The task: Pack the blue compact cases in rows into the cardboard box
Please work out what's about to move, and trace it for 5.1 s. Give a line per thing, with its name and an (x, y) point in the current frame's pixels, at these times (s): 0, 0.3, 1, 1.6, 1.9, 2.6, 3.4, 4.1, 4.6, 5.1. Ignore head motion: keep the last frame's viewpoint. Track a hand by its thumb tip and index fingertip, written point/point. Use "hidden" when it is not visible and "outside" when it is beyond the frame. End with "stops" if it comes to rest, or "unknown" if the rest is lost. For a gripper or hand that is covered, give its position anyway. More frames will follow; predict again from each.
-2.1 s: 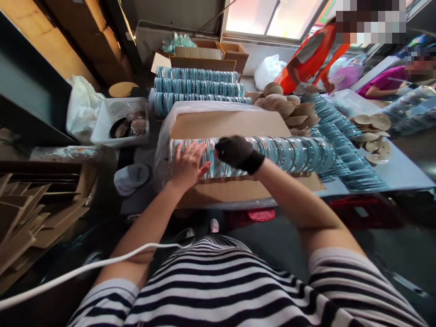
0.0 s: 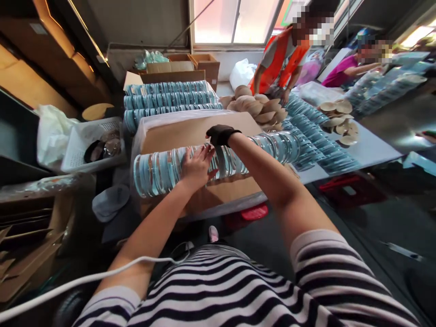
left hand: (217, 167)/(216, 149) (217, 166)/(215, 149) (215, 165)/(216, 150) (213, 164)/(212, 151) (230, 160)/(228, 146) stops

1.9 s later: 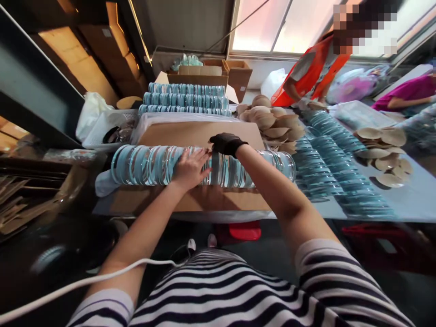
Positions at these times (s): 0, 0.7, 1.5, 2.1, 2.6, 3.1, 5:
right hand: (215, 149)/(211, 142) (216, 149)/(215, 147) (213, 188)/(211, 186) unknown

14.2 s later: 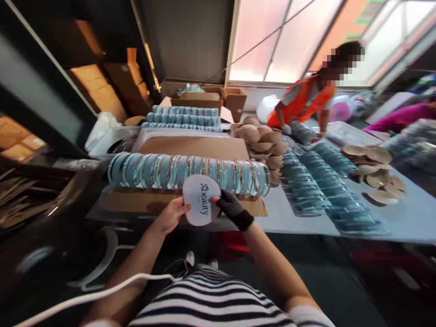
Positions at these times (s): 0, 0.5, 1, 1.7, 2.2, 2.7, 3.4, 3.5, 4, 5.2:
stack of white logo cards: (202, 200) (211, 199) (213, 217) (210, 181) (260, 146) (256, 147) (261, 148) (259, 153) (242, 143) (242, 146)
white logo card: hidden hidden hidden (251, 174) (274, 198) (263, 190) hidden hidden hidden hidden
left hand: (192, 209)/(196, 204) (202, 214)/(213, 205) (197, 218)/(221, 205) (209, 189)/(207, 178) (260, 150)/(259, 142) (258, 152)/(255, 144) (263, 158)/(261, 152) (260, 163)/(258, 158) (243, 150)/(241, 142) (245, 154)/(242, 150)
right hand: (209, 201)/(206, 199) (225, 209)/(219, 206) (229, 216)/(220, 211) (259, 187)/(262, 181) (283, 199)/(284, 204) (264, 184)/(265, 187) (286, 158)/(291, 151) (275, 161)/(284, 151) (275, 208)/(276, 197) (263, 158)/(271, 150)

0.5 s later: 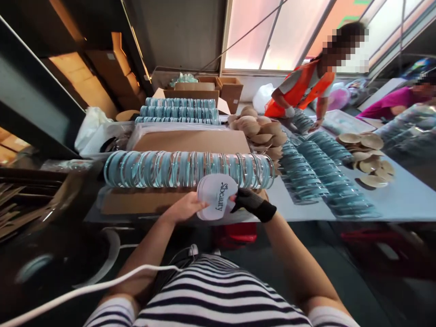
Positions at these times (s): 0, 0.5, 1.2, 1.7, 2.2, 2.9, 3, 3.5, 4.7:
stack of white logo cards: (217, 197) (220, 215) (214, 178) (264, 139) (259, 140) (266, 142) (264, 147) (245, 137) (245, 140)
white logo card: hidden hidden (255, 169) (280, 192) (266, 184) hidden hidden hidden hidden
left hand: (210, 214)/(220, 203) (205, 218)/(228, 203) (214, 187)/(211, 175) (264, 144)/(262, 136) (261, 146)/(258, 137) (268, 152)/(265, 146) (266, 157)/(263, 152) (247, 144)/(244, 136) (249, 149)/(246, 144)
right hand: (233, 206)/(225, 204) (237, 214)/(226, 209) (265, 182)/(266, 175) (289, 193)/(289, 197) (268, 178)/(268, 181) (292, 151)/(296, 144) (281, 155)/(289, 144) (282, 203)/(282, 191) (268, 152)/(276, 143)

